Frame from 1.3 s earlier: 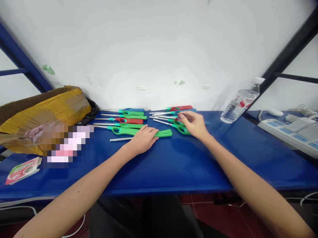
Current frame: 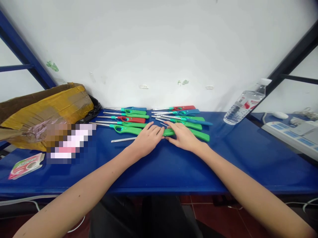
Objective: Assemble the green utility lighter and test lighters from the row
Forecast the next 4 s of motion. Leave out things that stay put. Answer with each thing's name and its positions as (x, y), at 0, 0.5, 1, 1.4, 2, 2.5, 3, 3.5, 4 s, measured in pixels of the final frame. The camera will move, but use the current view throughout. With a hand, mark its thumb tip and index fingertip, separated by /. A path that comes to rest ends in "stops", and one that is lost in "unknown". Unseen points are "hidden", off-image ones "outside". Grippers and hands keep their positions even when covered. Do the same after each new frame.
green utility lighter: (148, 136) (161, 115) (155, 130) (157, 131) (157, 131) (154, 129) (153, 130) (148, 124) (148, 123)
left hand: (164, 136)/(165, 130) (154, 120)/(155, 123) (148, 119)/(152, 123) (150, 121)/(154, 124) (149, 120)/(153, 123) (147, 118)/(152, 122) (146, 118)/(152, 121) (141, 111)/(146, 118) (141, 115)/(148, 119)
right hand: (167, 138)/(163, 122) (168, 126)/(168, 130) (162, 140)/(159, 134) (161, 133)/(160, 139) (165, 128)/(159, 138) (161, 129)/(157, 137) (162, 131)/(155, 135) (162, 137)/(160, 131) (163, 137)/(164, 132)

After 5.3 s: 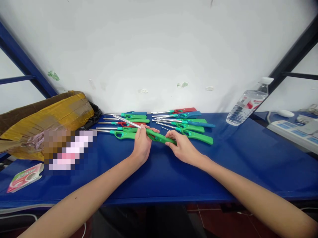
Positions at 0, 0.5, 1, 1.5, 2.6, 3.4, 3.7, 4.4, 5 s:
green utility lighter: (148, 132) (150, 133) (152, 135) (152, 135) (152, 136) (154, 138) (151, 134) (151, 132) (128, 128)
left hand: (142, 124)/(149, 128) (143, 121)/(149, 126) (147, 124)/(153, 128) (146, 126)/(152, 130) (144, 120)/(149, 128) (147, 121)/(151, 129) (142, 122)/(148, 127) (163, 139)/(167, 127) (135, 127)/(140, 121)
right hand: (167, 142)/(166, 139) (161, 147)/(157, 138) (160, 143)/(157, 142) (158, 144)/(158, 143) (166, 142)/(165, 148) (169, 148)/(176, 154) (162, 144)/(160, 148) (169, 140)/(164, 130) (171, 139)/(168, 130)

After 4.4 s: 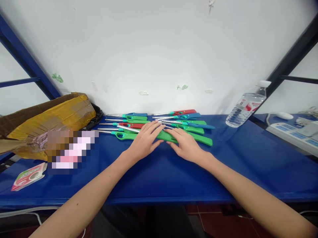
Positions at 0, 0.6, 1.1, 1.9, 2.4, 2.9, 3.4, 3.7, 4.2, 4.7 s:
green utility lighter: (152, 134) (129, 129) stops
blue utility lighter: (187, 124) (187, 124) (187, 124) (186, 123) (157, 149) (153, 148) (155, 147) (151, 145) (149, 146) (149, 146)
left hand: (163, 141)/(167, 128) (136, 128)/(141, 122) (135, 127)/(139, 121) (149, 134)/(151, 126) (130, 110)/(135, 114) (158, 140)/(159, 140) (160, 152)/(159, 148) (154, 143)/(153, 145) (158, 150)/(159, 139) (158, 150)/(159, 142)
right hand: (168, 141)/(164, 131) (170, 140)/(168, 132) (173, 136)/(171, 131) (191, 123)/(188, 122) (165, 150)/(160, 149) (159, 155)/(156, 152) (172, 140)/(169, 140) (170, 145)/(167, 142) (167, 145)/(163, 142) (176, 135)/(176, 135)

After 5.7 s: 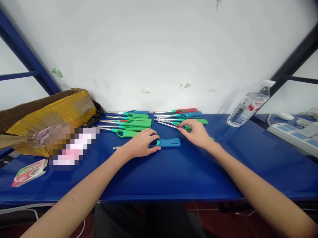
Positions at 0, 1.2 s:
small screwdriver: (177, 127) (186, 127)
right hand: (179, 128)/(179, 128) (191, 114)/(185, 118)

